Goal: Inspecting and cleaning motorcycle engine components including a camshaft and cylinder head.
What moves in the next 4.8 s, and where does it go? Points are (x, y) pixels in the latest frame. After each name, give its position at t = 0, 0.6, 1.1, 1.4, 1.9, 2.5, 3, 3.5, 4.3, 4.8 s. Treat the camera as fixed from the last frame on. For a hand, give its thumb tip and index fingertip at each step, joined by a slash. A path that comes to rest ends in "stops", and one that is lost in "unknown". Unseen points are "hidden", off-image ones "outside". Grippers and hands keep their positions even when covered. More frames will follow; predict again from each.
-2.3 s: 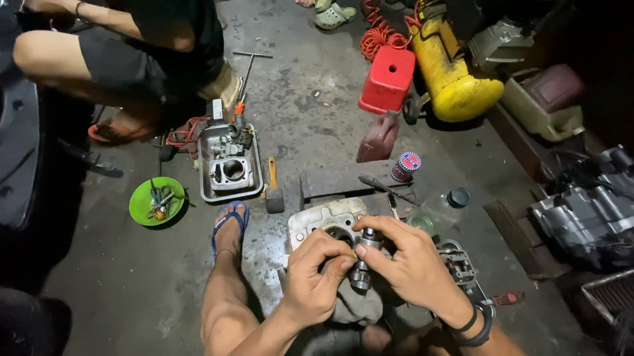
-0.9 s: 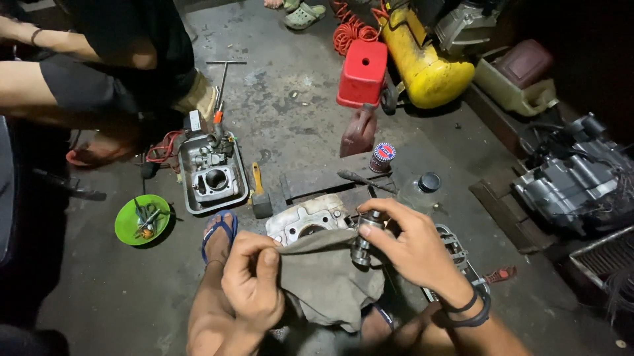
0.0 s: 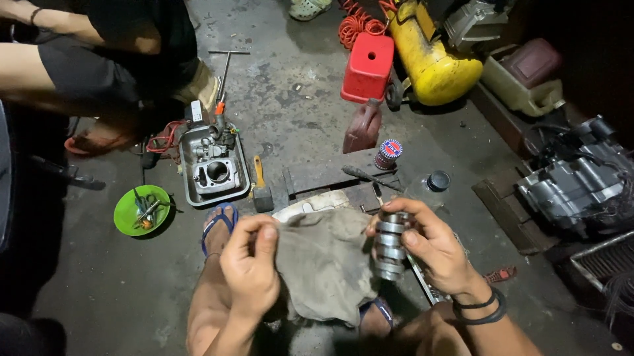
steel camshaft: (391, 245) (385, 267) (369, 249) (372, 260) (353, 243) (370, 213) (372, 206) (375, 205) (357, 224) (356, 243)
gray cloth rag: (325, 265) (334, 265) (339, 280) stops
left hand: (273, 231)/(277, 227) (310, 247)/(312, 244) (322, 255)/(322, 250) (328, 260)/(328, 256) (336, 251)/(331, 242) (333, 240)/(326, 218) (330, 238)/(319, 216) (329, 238)/(314, 214) (341, 255)/(329, 227) (331, 253)/(335, 228)
right hand: (405, 236)/(385, 207) (397, 249)/(366, 234) (374, 229)/(347, 213) (380, 238)/(348, 223) (359, 229)/(336, 208) (384, 203)/(377, 179) (386, 198)/(382, 173) (390, 199)/(388, 173) (372, 230)/(372, 193) (352, 261)/(352, 231)

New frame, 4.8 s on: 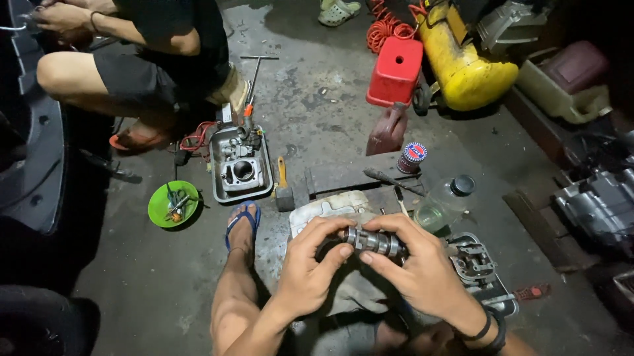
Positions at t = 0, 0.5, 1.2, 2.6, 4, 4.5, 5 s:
steel camshaft: (373, 241) (384, 232) (387, 234) (367, 210) (321, 238) (305, 234) (308, 222)
left hand: (349, 249)/(354, 226) (330, 249)/(327, 216) (342, 244)/(336, 231) (369, 251)/(352, 215) (335, 244)/(329, 221) (323, 241)/(322, 219) (328, 240)/(301, 191)
right hand: (369, 259)/(370, 230) (382, 242)/(383, 221) (402, 235)/(392, 222) (386, 222)/(371, 195) (351, 288)/(342, 216) (353, 277)/(341, 230) (348, 275)/(341, 222)

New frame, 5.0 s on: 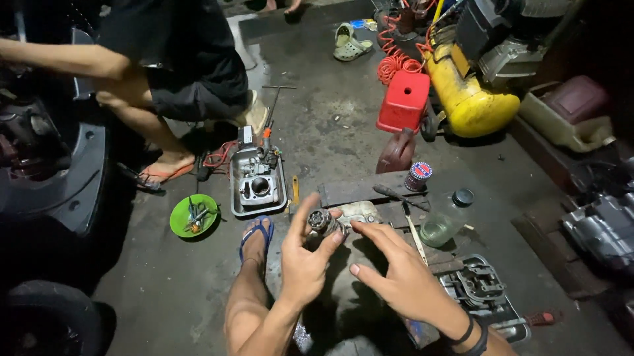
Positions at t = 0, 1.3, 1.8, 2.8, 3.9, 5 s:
steel camshaft: (323, 223) (334, 230) (333, 229) (319, 221) (330, 225) (330, 234)
gray cloth rag: (349, 282) (349, 282) (349, 282) (363, 276) (379, 280) (370, 281)
left hand: (340, 240)/(318, 197) (350, 245)/(336, 213) (349, 243)/(333, 211) (330, 231)/(316, 201) (334, 232)/(321, 207) (350, 246)/(320, 219)
right hand: (357, 272)/(352, 225) (367, 267)/(356, 222) (368, 263)/(365, 215) (401, 242)/(408, 239) (383, 255)/(376, 236) (361, 246)/(357, 236)

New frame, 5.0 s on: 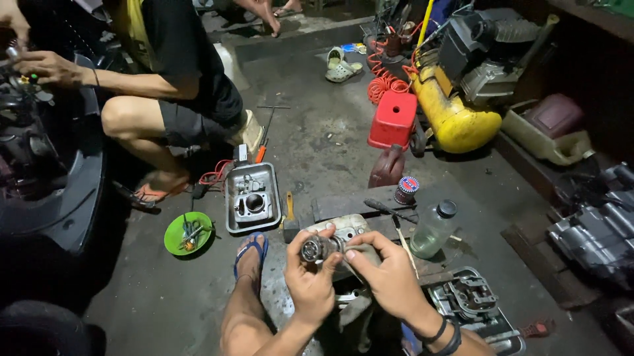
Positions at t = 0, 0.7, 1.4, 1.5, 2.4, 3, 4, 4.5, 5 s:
gray cloth rag: (362, 292) (353, 290) (354, 293) (353, 293) (348, 292) (349, 294) (351, 287) (349, 294) (354, 297)
left hand: (342, 259)/(313, 233) (336, 253)/(310, 231) (334, 248)/(308, 225) (335, 250)/(309, 227) (331, 247)/(305, 225) (332, 247)/(306, 225) (337, 249)/(312, 229) (334, 245)/(309, 226) (340, 249)/(315, 225)
right hand: (353, 258)/(349, 249) (349, 246)/(349, 236) (344, 255)/(345, 246) (348, 247)/(350, 240) (342, 251)/(344, 244) (344, 246)/(347, 239) (349, 244)/(350, 237) (343, 256)/(345, 245) (349, 250)/(351, 241)

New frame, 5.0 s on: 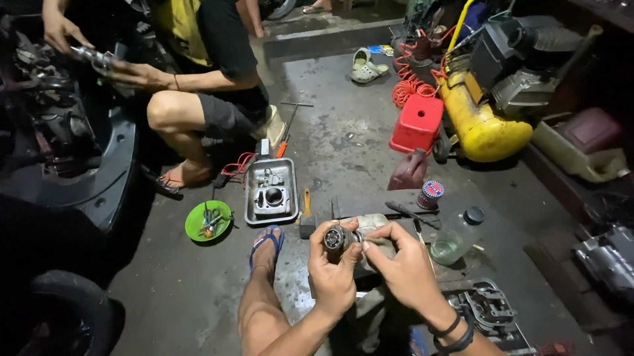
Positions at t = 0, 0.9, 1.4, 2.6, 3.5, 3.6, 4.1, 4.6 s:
steel camshaft: (342, 240) (353, 248) (350, 239) (351, 240) (362, 250) (360, 249) (356, 247) (346, 241)
gray cloth rag: (372, 297) (374, 305) (373, 301) (387, 289) (387, 301) (384, 300) (381, 297) (378, 295)
left hand: (362, 247)/(338, 222) (373, 257)/(351, 231) (364, 250)/(348, 229) (355, 244)/(349, 233) (374, 257)/(360, 238) (373, 255)/(360, 238) (370, 253)/(355, 235) (361, 246)/(342, 232)
right hand: (370, 250)/(373, 241) (368, 264)/(371, 254) (375, 246)/(372, 226) (390, 245)/(391, 229) (384, 251)/(383, 236) (382, 259)/(378, 238) (380, 255)/(379, 233) (375, 255)/(372, 232)

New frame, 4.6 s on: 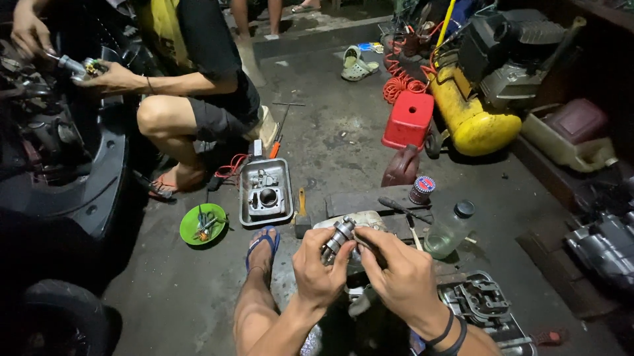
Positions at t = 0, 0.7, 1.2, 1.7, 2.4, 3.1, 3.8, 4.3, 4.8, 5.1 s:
steel camshaft: (338, 239) (346, 242) (354, 245) (368, 258) (360, 241) (377, 267) (356, 241) (363, 252) stops
gray cloth rag: (369, 292) (371, 294) (376, 302) (387, 296) (388, 302) (393, 302) (385, 296) (387, 296) (385, 291) (384, 291)
left hand: (353, 244)/(333, 230) (356, 249)/(343, 235) (362, 254)/(359, 243) (372, 263)/(378, 262) (362, 256)/(357, 242) (383, 273)/(383, 271) (362, 254)/(354, 237) (368, 264)/(371, 255) stops
right hand: (367, 252)/(362, 229) (366, 258)/(365, 243) (376, 247)/(372, 235) (384, 242)/(380, 231) (381, 257)/(378, 243) (390, 248)/(387, 238) (380, 247)/(376, 235) (386, 248)/(384, 238) (384, 244)/(386, 225) (384, 241)/(383, 226)

